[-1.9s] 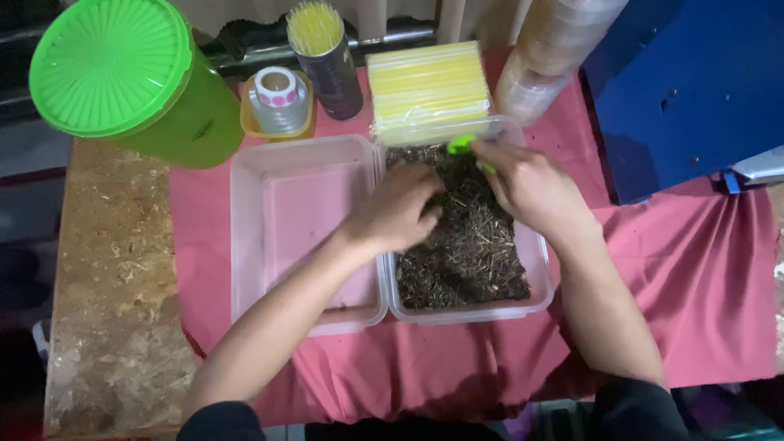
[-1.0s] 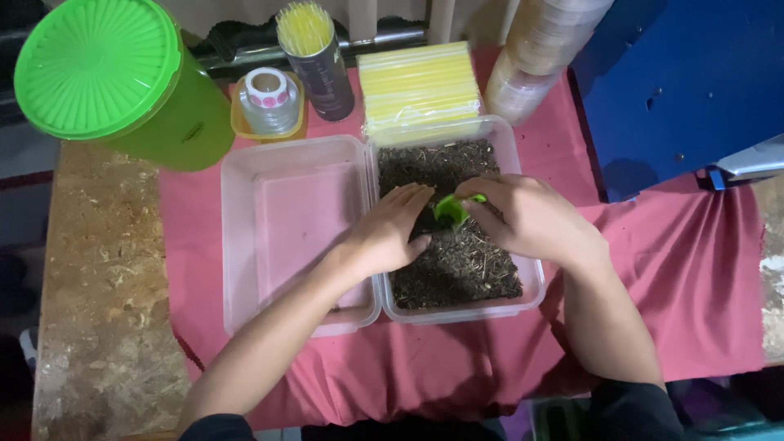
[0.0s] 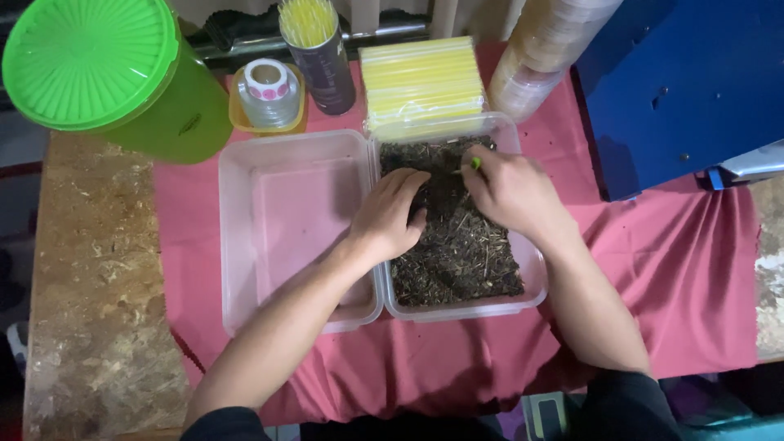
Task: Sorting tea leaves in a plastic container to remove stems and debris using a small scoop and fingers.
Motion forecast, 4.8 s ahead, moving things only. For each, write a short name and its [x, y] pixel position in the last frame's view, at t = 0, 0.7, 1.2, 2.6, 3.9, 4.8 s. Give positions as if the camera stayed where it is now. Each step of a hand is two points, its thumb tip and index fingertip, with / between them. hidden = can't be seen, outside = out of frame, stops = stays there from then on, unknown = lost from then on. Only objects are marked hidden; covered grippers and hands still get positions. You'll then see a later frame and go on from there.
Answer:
small green plastic scoop: [474, 164] [448, 173] [443, 184] [447, 180] [466, 173] [471, 169]
left hand: [424, 211]/[428, 176] [426, 198]/[422, 188] [428, 196]/[423, 190] [429, 200]/[427, 198] [413, 181]/[413, 172] [370, 203]/[365, 182]
right hand: [469, 173]/[473, 173] [460, 175]/[455, 165] [452, 180]/[446, 173] [457, 174]/[453, 165] [480, 156]/[477, 155] [485, 156]/[485, 154]

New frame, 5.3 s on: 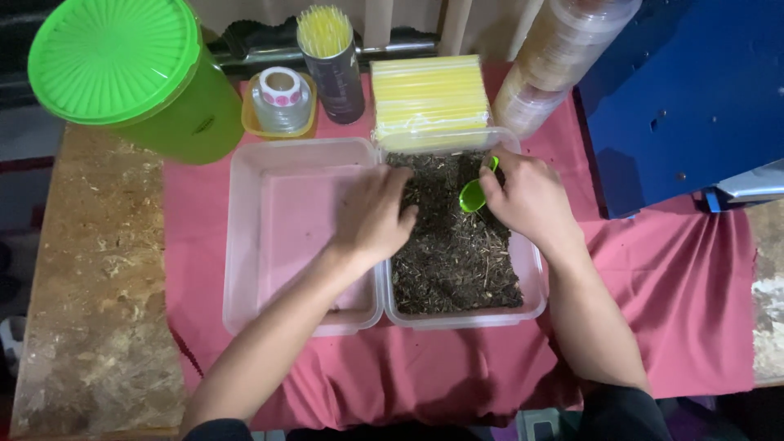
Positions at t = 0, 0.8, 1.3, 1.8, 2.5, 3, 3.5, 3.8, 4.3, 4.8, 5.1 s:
small green plastic scoop: [475, 192] [459, 191] [452, 191] [453, 191] [456, 180] [450, 187] [450, 198] [448, 200] [496, 186] [484, 194] [468, 195]
left hand: [412, 210]/[411, 176] [424, 203]/[427, 196] [422, 200]/[424, 189] [425, 203]/[430, 202] [418, 190]/[417, 176] [398, 189]/[400, 174] [343, 199]/[349, 193] [334, 207]/[336, 189] [437, 198]/[435, 202] [427, 193]/[431, 196] [423, 193]/[429, 192]
right hand: [485, 173]/[490, 173] [472, 171]/[465, 177] [470, 174]/[460, 183] [469, 175]/[461, 183] [468, 181]/[462, 174] [468, 183]/[460, 174] [462, 188]/[459, 184] [460, 190]/[457, 184] [501, 173]/[508, 171] [490, 173]/[493, 176] [471, 177]/[477, 187]

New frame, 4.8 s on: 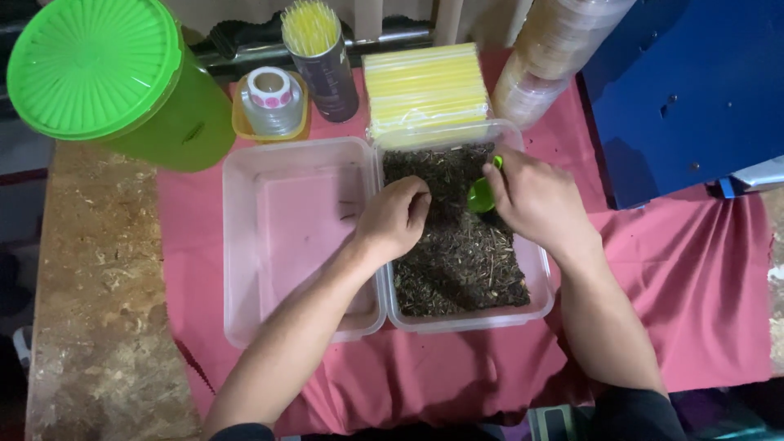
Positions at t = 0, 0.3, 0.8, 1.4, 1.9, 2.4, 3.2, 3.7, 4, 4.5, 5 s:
small green plastic scoop: [484, 191] [468, 193] [461, 193] [459, 194] [462, 187] [464, 186] [475, 179] [462, 166] [460, 179] [464, 174] [456, 175]
left hand: [426, 192]/[430, 194] [422, 191]/[428, 190] [424, 197]/[429, 192] [436, 213]/[437, 204] [431, 198]/[432, 194] [385, 190]/[386, 190] [346, 204]/[340, 206] [408, 175]/[411, 169] [408, 174]/[412, 171] [429, 190]/[411, 199] [430, 193]/[425, 195]
right hand: [489, 169]/[493, 171] [470, 174]/[477, 184] [470, 174]/[466, 173] [468, 171]/[461, 178] [471, 174]/[468, 172] [476, 173]/[470, 171] [486, 166]/[480, 165] [472, 166]/[471, 160] [475, 165]/[466, 164] [493, 152]/[482, 159] [484, 153]/[475, 160]

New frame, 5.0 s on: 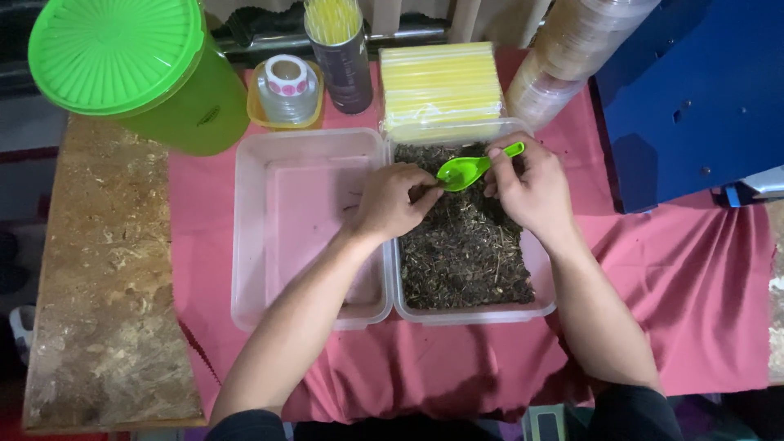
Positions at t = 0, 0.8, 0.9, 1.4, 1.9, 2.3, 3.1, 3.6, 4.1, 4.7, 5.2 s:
small green plastic scoop: [469, 169] [487, 177] [486, 176] [484, 177] [485, 179] [477, 183] [512, 216] [484, 190] [500, 188] [472, 192] [465, 196]
left hand: [442, 186]/[437, 188] [435, 177]/[437, 175] [434, 180]/[436, 175] [435, 177]/[435, 174] [408, 179]/[405, 178] [361, 197]/[357, 203] [436, 201]/[426, 209] [430, 194]/[428, 197] [424, 193]/[430, 190] [436, 201]/[438, 181] [435, 204]/[435, 195]
right hand: [499, 148]/[489, 155] [501, 163]/[498, 161] [502, 163]/[499, 161] [499, 164]/[493, 162] [499, 167]/[492, 166] [489, 174]/[484, 169] [509, 200]/[518, 206] [490, 174]/[490, 177] [505, 169]/[509, 155] [489, 173]/[484, 176] [480, 177]/[475, 173]

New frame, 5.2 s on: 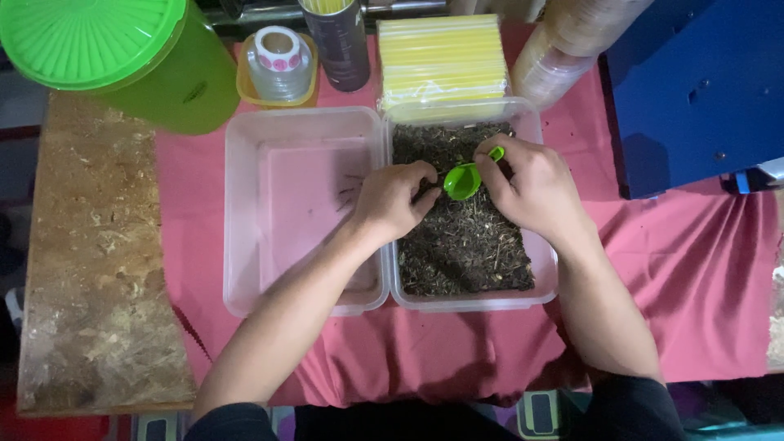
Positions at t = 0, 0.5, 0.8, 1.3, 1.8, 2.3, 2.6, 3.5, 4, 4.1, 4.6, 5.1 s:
small green plastic scoop: [467, 179] [468, 175] [468, 175] [468, 176] [469, 172] [473, 165] [469, 169] [467, 152] [465, 154] [462, 155] [478, 147] [471, 152]
left hand: [434, 187]/[434, 178] [431, 183]/[443, 171] [431, 193]/[441, 182] [435, 193]/[438, 190] [437, 187]/[438, 180] [414, 168]/[412, 170] [354, 182]/[353, 186] [439, 171]/[433, 164] [436, 172]/[434, 169] [437, 176]/[431, 172] [433, 160]/[433, 160] [424, 139]/[426, 150]
right hand: [483, 159]/[477, 155] [487, 147]/[480, 154] [485, 147]/[476, 152] [489, 149]/[477, 155] [494, 147]/[482, 149] [494, 149]/[487, 146] [491, 158]/[482, 152] [486, 151]/[482, 136] [484, 151]/[476, 138] [482, 153]/[477, 137] [498, 143]/[490, 131] [492, 147]/[484, 137]

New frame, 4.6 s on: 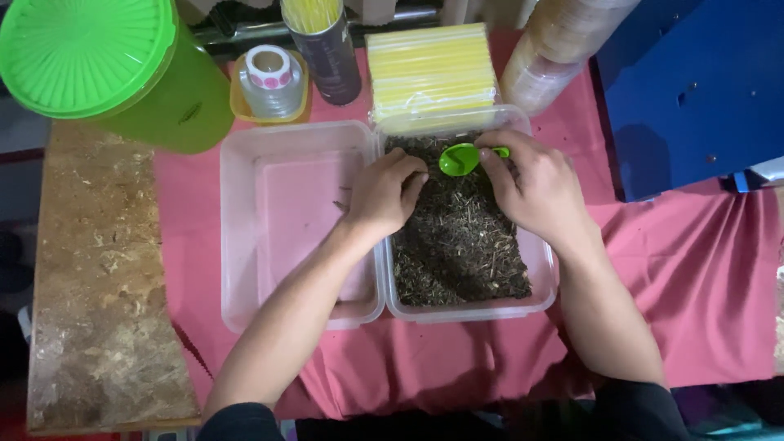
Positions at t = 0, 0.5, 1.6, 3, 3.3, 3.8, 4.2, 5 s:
small green plastic scoop: [464, 158] [457, 163] [450, 170] [489, 163] [498, 163] [482, 168] [483, 165] [449, 175]
left hand: [424, 170]/[424, 170] [413, 150]/[416, 161] [386, 179]/[388, 173] [409, 180]/[399, 188] [411, 180]/[399, 190] [413, 180]/[399, 190] [412, 178]/[398, 191] [421, 201]/[411, 196]
right hand: [484, 153]/[476, 142] [477, 158]/[469, 149] [476, 160]/[464, 152] [495, 148]/[495, 145] [512, 141]/[513, 139] [504, 138]/[500, 145] [504, 136]/[497, 144] [476, 154]/[463, 162]

